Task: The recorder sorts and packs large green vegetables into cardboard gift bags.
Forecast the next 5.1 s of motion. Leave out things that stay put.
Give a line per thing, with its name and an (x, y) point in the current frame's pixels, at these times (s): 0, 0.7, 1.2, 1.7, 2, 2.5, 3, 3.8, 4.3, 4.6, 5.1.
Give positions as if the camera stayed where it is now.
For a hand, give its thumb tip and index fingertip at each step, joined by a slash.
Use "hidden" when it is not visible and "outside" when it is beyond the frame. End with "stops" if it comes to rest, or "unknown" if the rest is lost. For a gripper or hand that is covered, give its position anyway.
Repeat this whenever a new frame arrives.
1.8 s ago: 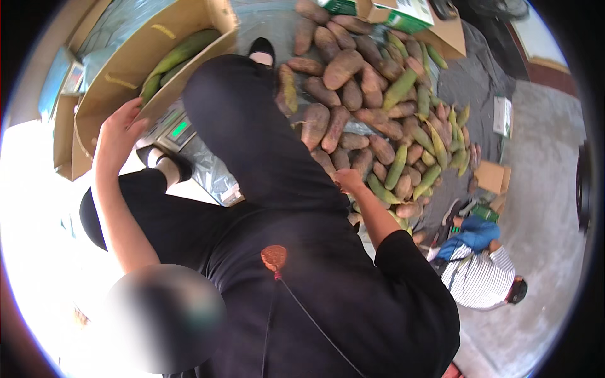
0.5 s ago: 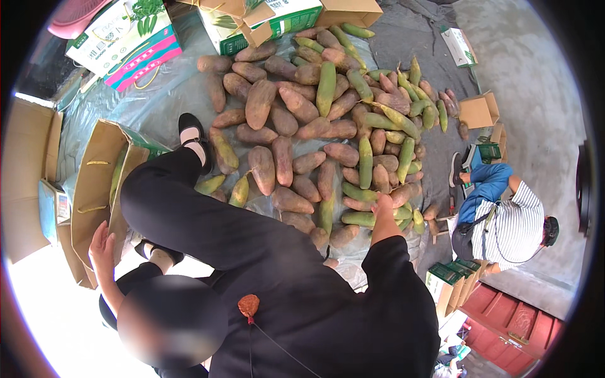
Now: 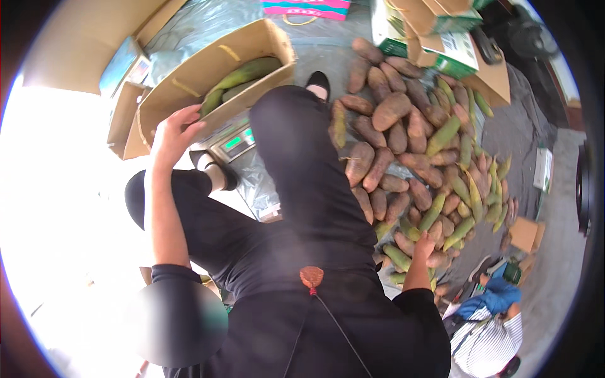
open cardboard gift bag with yellow handles: (216, 83) (207, 89) (201, 94) (210, 93) (213, 96) (221, 90) (211, 90) (218, 87) (214, 89) (213, 90) (191, 94)
large green cucumber with pointed tip: (410, 230) (391, 66) (206, 109) stops
right hand: (425, 230)/(424, 234) (454, 65)/(441, 66) (327, 37)/(325, 43) (381, 181)/(379, 184) (368, 196)/(366, 200) (363, 199)/(360, 204) (363, 205)/(363, 205) (366, 208)/(366, 208) (390, 217)/(387, 218) (390, 221)/(388, 219) (403, 226)/(402, 227)

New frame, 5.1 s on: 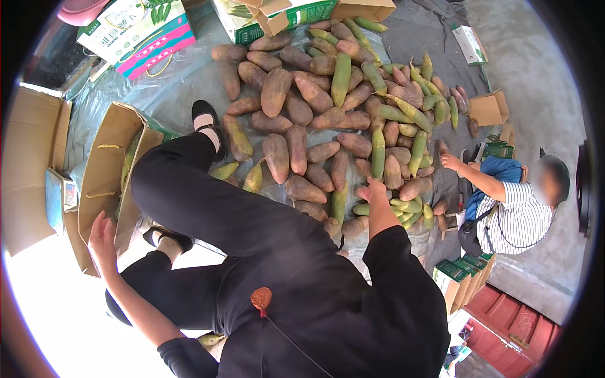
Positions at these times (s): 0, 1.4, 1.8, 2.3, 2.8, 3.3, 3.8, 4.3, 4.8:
open cardboard gift bag with yellow handles: (115, 184) (126, 167) (125, 173) stops
large green cucumber: (378, 153) (391, 169) (355, 141) (236, 65) (163, 140) stops
left hand: (115, 211)/(110, 201) (125, 205)/(120, 195) (132, 206)/(128, 196) (135, 211)/(135, 204) (133, 211)/(133, 203) (134, 210)/(131, 197) (134, 210)/(129, 198) (130, 216)/(124, 204) (125, 208)/(121, 199)
right hand: (380, 182)/(380, 184) (391, 176)/(384, 179) (365, 159)/(361, 162) (261, 89)/(258, 82) (162, 92)/(161, 77) (312, 153)/(311, 150) (314, 173)/(313, 169) (309, 178)/(308, 178) (312, 176)/(311, 173)

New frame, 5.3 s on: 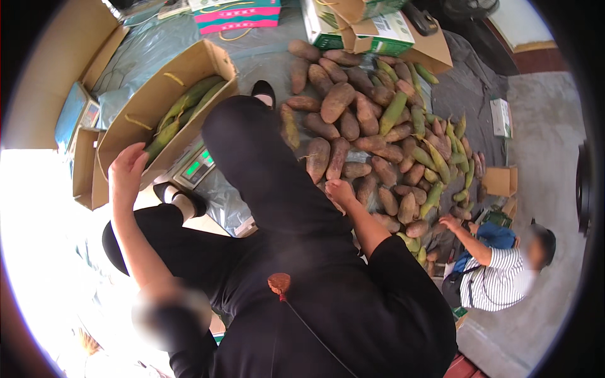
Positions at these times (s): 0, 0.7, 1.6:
left hand: (144, 155)/(142, 144) (126, 147)/(121, 138) (126, 172)/(126, 189)
right hand: (327, 186)/(325, 184) (329, 171)/(332, 174) (224, 72)/(238, 65)

